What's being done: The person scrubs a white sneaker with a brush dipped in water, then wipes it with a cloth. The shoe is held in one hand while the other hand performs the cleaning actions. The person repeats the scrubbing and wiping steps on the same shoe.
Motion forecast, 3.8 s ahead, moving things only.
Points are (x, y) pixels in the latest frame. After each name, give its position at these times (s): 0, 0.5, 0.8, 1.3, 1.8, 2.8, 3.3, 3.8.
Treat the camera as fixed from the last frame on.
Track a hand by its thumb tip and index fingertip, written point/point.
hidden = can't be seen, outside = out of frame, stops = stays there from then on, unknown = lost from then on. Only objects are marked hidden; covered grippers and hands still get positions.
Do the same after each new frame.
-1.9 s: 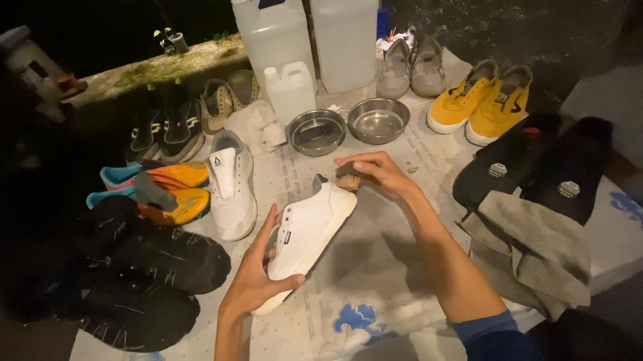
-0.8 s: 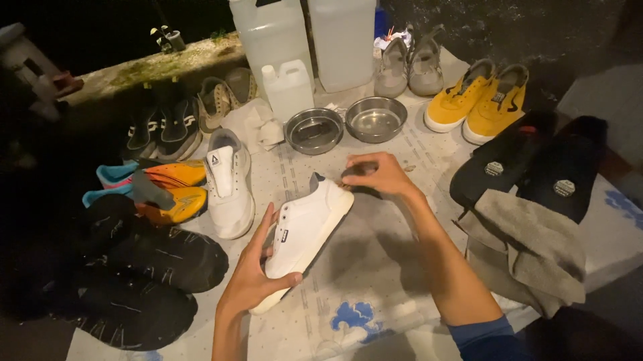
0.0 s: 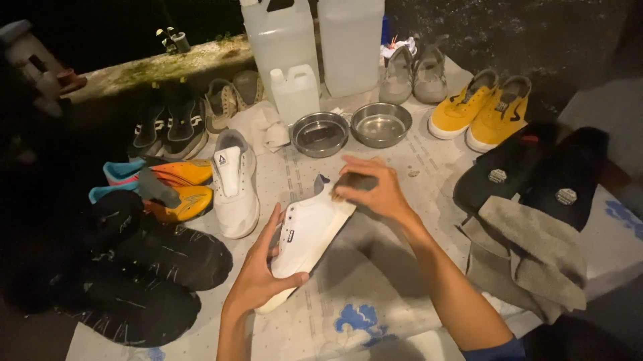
wooden scrub brush: (354, 186) (341, 189) (341, 187) (338, 183) (318, 193) (351, 182) (354, 187) (356, 193)
right hand: (337, 190)/(339, 173) (329, 204)/(329, 181) (329, 202)/(328, 180) (319, 187)/(330, 167) (298, 200)/(315, 184) (337, 187)/(342, 168) (342, 199)/(342, 174) (341, 204)/(340, 183)

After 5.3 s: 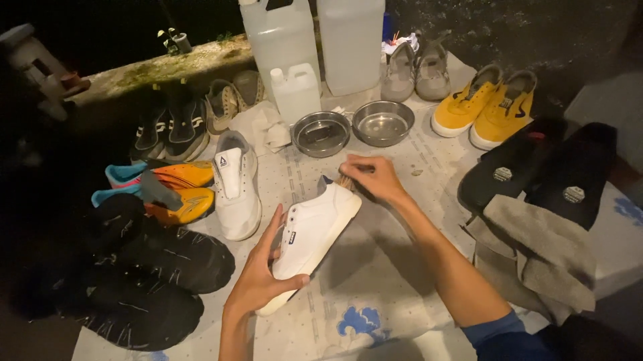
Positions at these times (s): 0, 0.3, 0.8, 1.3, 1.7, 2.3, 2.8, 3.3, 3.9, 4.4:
right hand: (342, 168)/(343, 161) (347, 174)/(348, 165) (349, 177)/(352, 177) (348, 172)/(350, 166) (360, 159)/(350, 161) (348, 174)/(351, 167) (344, 173)/(347, 165) (351, 164)/(348, 162) stops

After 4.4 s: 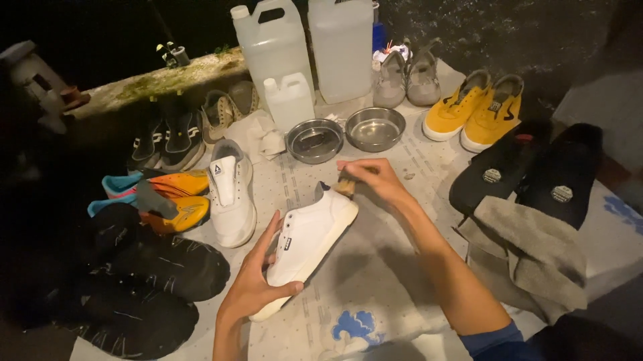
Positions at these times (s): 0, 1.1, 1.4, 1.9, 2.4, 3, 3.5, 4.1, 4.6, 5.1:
wooden scrub brush: (350, 183) (354, 190) (353, 185) (353, 184) (347, 182) (351, 183) (385, 138) (400, 188) (395, 206) (348, 138)
right hand: (346, 167)/(339, 167) (351, 188)/(343, 176) (344, 183)/(343, 174) (345, 179)/(341, 172) (339, 173)/(341, 165) (343, 176)/(339, 171) (405, 124)/(387, 122) (411, 183)/(407, 180) (394, 227)/(398, 187) (332, 143)/(351, 123)

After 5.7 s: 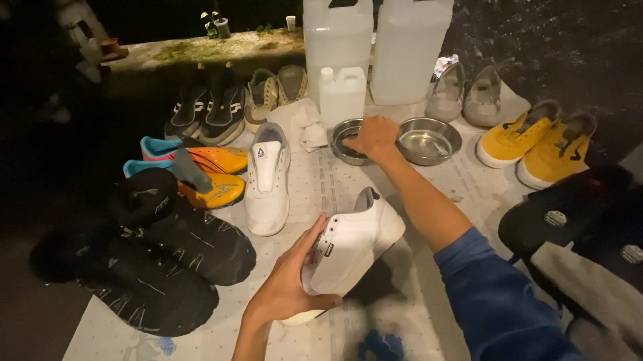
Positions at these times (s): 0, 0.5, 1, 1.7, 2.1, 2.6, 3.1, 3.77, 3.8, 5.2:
grey cloth: (595, 301) (595, 301) (551, 304) (468, 270) (485, 258) (461, 264) (462, 265) (429, 263) (429, 264) (435, 260)
right hand: (340, 141)/(367, 140) (380, 113)/(421, 136) (542, 315)/(549, 288) (458, 246)/(448, 216) (518, 216)/(499, 195) (404, 225)/(406, 213) (415, 226)/(411, 212) (405, 240)/(367, 230) (411, 241)/(370, 230) (423, 220)/(396, 206)

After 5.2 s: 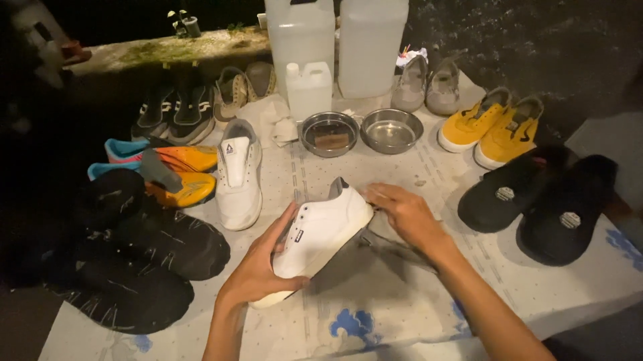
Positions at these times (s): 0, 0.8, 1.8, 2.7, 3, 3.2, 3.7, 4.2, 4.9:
grey cloth: (392, 237) (385, 221) (410, 239) (384, 243) (405, 253) (391, 258) (406, 256) (374, 271) (379, 276)
left hand: (310, 279)/(296, 201) (312, 277)/(295, 200) (312, 275)/(295, 200) (312, 275)/(295, 200) (308, 278)/(293, 199) (310, 277)/(292, 199) (308, 274)/(292, 198) (279, 230)/(287, 197) (289, 232)/(292, 199)
right hand: (387, 204)/(361, 192) (358, 185)/(344, 176) (373, 216)/(363, 203) (363, 256)/(329, 243) (362, 233)/(349, 212) (347, 262)/(330, 238) (357, 229)/(353, 207) (340, 289)/(298, 265) (333, 268)/(313, 247)

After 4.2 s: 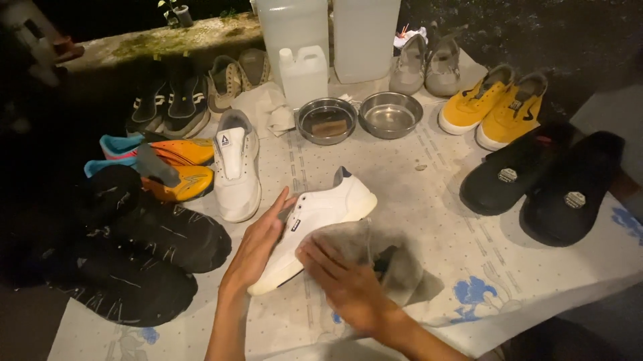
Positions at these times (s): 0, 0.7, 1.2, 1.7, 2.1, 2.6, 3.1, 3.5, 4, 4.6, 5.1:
grey cloth: (376, 258) (381, 262) (377, 259) (368, 272) (365, 273) (390, 275) (390, 275) (382, 244) (376, 249) (391, 244) (383, 254)
left hand: (278, 219)/(286, 186) (289, 221)/(290, 188) (294, 231)/(290, 193) (298, 229)/(293, 191) (298, 230)/(294, 191) (294, 225)/(294, 191) (298, 229)/(295, 192) (298, 235)/(295, 195) (299, 236)/(294, 197) stops
right hand: (342, 276)/(299, 254) (334, 255)/(313, 235) (376, 212)/(374, 201) (341, 234)/(331, 233) (336, 241)/(325, 239) (340, 250)/(321, 241) (332, 252)/(318, 239) (380, 191)/(375, 179) (368, 211)/(355, 202) (382, 193)/(375, 180) (368, 226)/(356, 192)

